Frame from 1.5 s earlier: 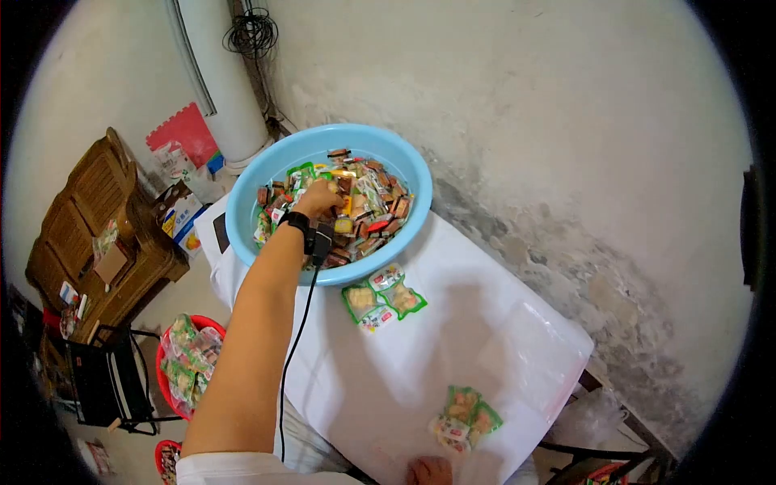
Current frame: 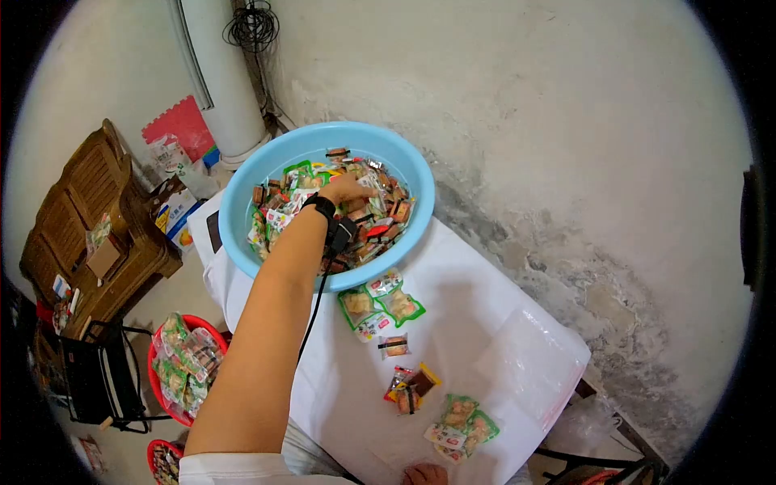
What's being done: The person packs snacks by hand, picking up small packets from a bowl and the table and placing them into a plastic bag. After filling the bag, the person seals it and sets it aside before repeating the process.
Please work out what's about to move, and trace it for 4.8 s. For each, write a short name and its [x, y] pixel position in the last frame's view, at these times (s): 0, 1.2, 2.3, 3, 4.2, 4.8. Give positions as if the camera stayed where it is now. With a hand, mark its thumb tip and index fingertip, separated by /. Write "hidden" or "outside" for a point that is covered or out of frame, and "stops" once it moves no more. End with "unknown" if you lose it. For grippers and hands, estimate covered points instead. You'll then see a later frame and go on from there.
yellow snack packet: hidden hidden [309, 157] [390, 358] [432, 388] [432, 388]
red snack packet: hidden hidden [346, 189] hidden [393, 371] [393, 371]
green snack packet: hidden hidden [310, 198] [385, 399] [404, 421] [404, 421]
left hand: [376, 192]/[360, 183] [358, 179]/[347, 176] [287, 165]/[288, 166] [368, 354]/[382, 341] [328, 209]/[325, 168] [310, 213]/[314, 188]

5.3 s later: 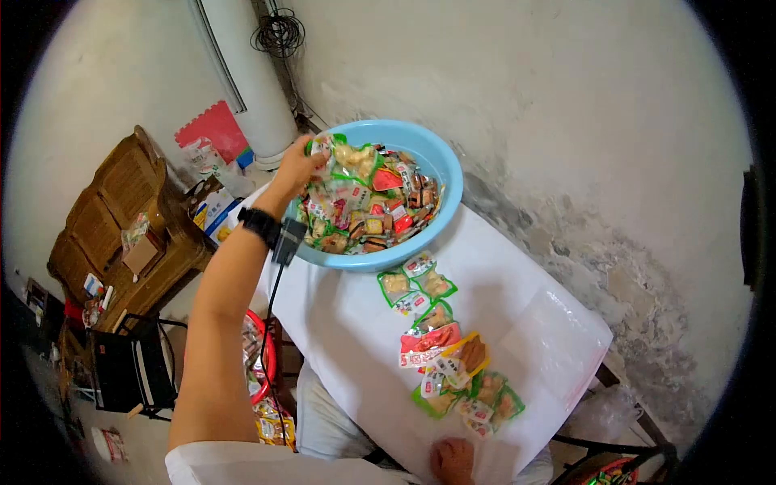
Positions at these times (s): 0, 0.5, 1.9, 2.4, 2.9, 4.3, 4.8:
red snack packet: [387, 179] [387, 179] hidden [386, 185] [367, 139] [401, 295] [401, 295]
bunch of green snack packets: [346, 164] [384, 326] [370, 321] stops
bright green snack packet: hidden hidden hidden hidden [369, 174] [397, 353] [397, 353]
left hand: [330, 152]/[325, 142] [370, 311]/[365, 292] unknown

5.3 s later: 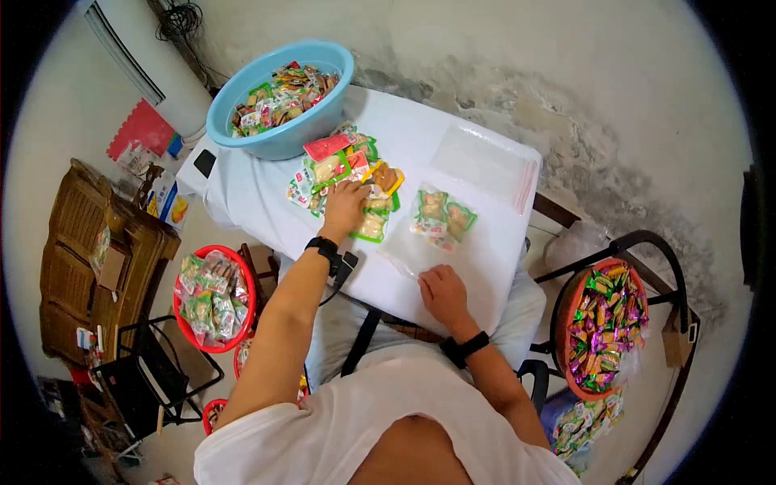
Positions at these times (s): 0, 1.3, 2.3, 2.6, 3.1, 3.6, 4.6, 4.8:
yellow snack packet: [382, 182] [406, 257] [425, 212] [423, 211] [425, 213] stops
brown and yellow snack packets: hidden hidden hidden [376, 176] [376, 176] [364, 187] [347, 241] [377, 282]
left hand: [364, 199]/[368, 189] [393, 268]/[395, 256] [412, 242]/[421, 239] [364, 249]/[373, 247] [349, 178]/[356, 187] [351, 189]/[351, 189] [326, 247]/[334, 244] [352, 282]/[361, 278]
right hand: [423, 279]/[423, 275] [428, 261]/[428, 255] [420, 267]/[420, 261] stops

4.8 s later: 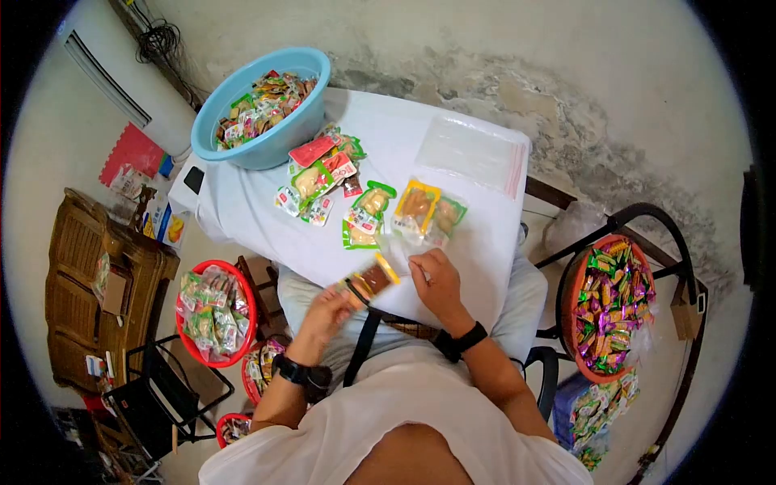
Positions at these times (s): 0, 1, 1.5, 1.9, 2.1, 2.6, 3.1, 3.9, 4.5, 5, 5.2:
red snack packet: [339, 167] [339, 167] [339, 167] [339, 167] [339, 167] [339, 157] [313, 175] [383, 275] [430, 227] [434, 224] [437, 225]
brown and yellow snack packets: [370, 281] [418, 220] [416, 211] [413, 208] [411, 210] [417, 210] [413, 212] [420, 216] [421, 206] stops
bright green snack packet: [309, 183] [309, 183] [309, 183] [309, 183] [309, 183] [296, 184] [289, 191] [278, 202] stops
left hand: [346, 284]/[354, 279] [402, 236]/[411, 228] [413, 221]/[407, 215] [381, 263]/[384, 254] [333, 215]/[327, 204] [335, 165]/[338, 151] [287, 170]/[291, 167] [376, 277]/[381, 266] [417, 235]/[427, 232] [424, 241]/[428, 238] [425, 244]/[427, 244]

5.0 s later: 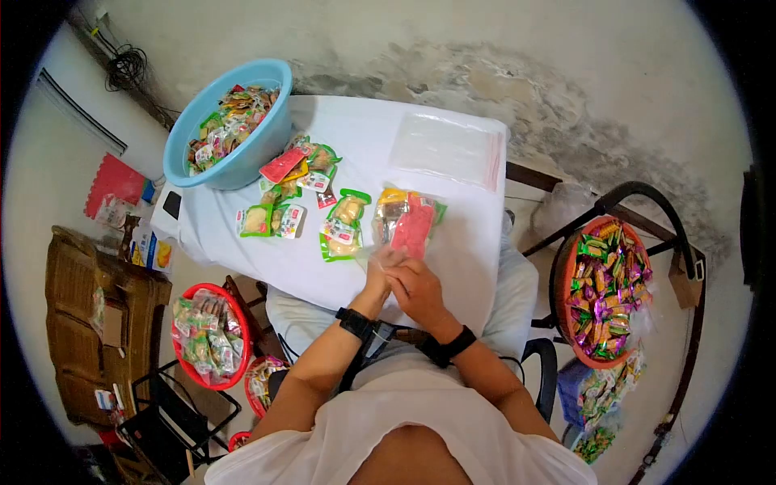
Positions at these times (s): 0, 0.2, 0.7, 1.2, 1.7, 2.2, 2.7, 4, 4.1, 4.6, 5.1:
clear zip bag of snacks: [404, 226] [405, 226] [400, 234] [403, 233] [418, 243] [409, 272] [403, 281] stops
red snack packet: [412, 228] [416, 227] [418, 226] [419, 223] [428, 240] [419, 261] [420, 272] stops
left hand: [403, 246]/[408, 242] [405, 248]/[407, 248] [371, 297]/[373, 284] [360, 271]/[373, 257] [375, 199]/[372, 197] [363, 232]/[361, 235] [357, 247]/[356, 249] [400, 252]/[398, 248] [405, 252]/[402, 246] [409, 249]/[407, 245] [362, 249]/[359, 242]
right hand: [391, 277]/[391, 268] [391, 277]/[390, 268] [409, 289]/[408, 270] [425, 287]/[423, 284] [476, 195]/[473, 193] [467, 232]/[464, 224] [439, 256]/[438, 243] [438, 251]/[441, 246] [437, 252]/[439, 248] [440, 249]/[441, 244] [447, 245]/[448, 241]

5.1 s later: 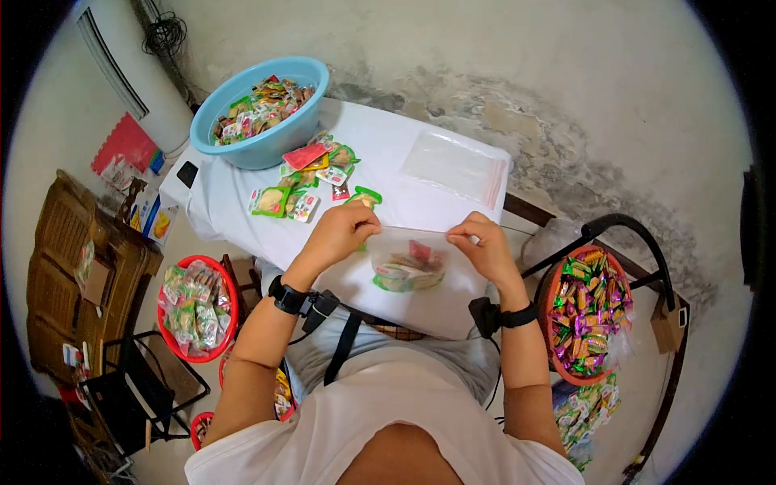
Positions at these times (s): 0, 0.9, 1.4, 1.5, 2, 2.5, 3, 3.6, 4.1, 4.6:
clear zip bag of snacks: [409, 262] [420, 265] [423, 266] [421, 265] [411, 266] [332, 303] [181, 293] [173, 315] [173, 315] [169, 310]
left hand: [376, 229]/[374, 223] [420, 234]/[417, 234] [414, 236]/[414, 235] [414, 238]/[413, 236] [409, 244]/[408, 246] [380, 255]/[383, 255] [228, 244]/[233, 245] [182, 337]/[184, 333] [174, 341]/[177, 338] [164, 326]/[160, 324]
right hand: [451, 236]/[452, 233] [444, 238]/[447, 233] [453, 242]/[455, 238] [453, 242]/[454, 239] [463, 244]/[461, 248] [446, 228]/[448, 239] [413, 232]/[415, 242] [372, 244]/[377, 254] [376, 250]/[378, 257] [365, 255]/[369, 261]

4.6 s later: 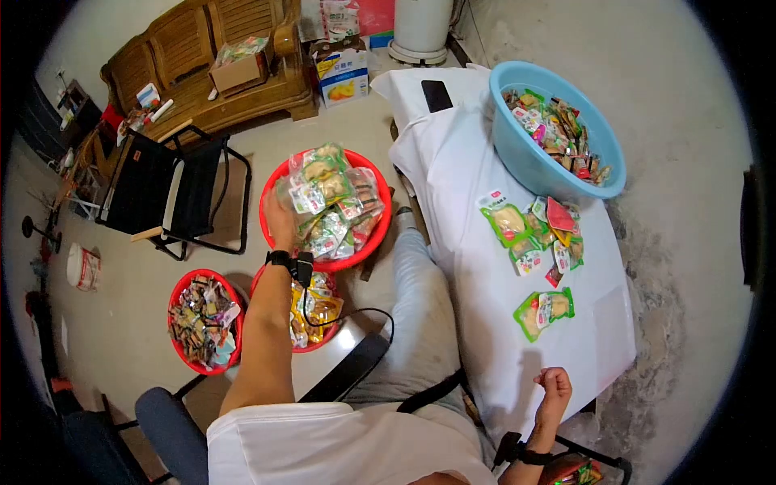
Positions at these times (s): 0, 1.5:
clear zip bag of snacks: [309, 194] [420, 248]
left hand: [281, 194]/[277, 186] [531, 367]/[545, 360]
right hand: [548, 367]/[544, 372] [603, 379]/[611, 377]

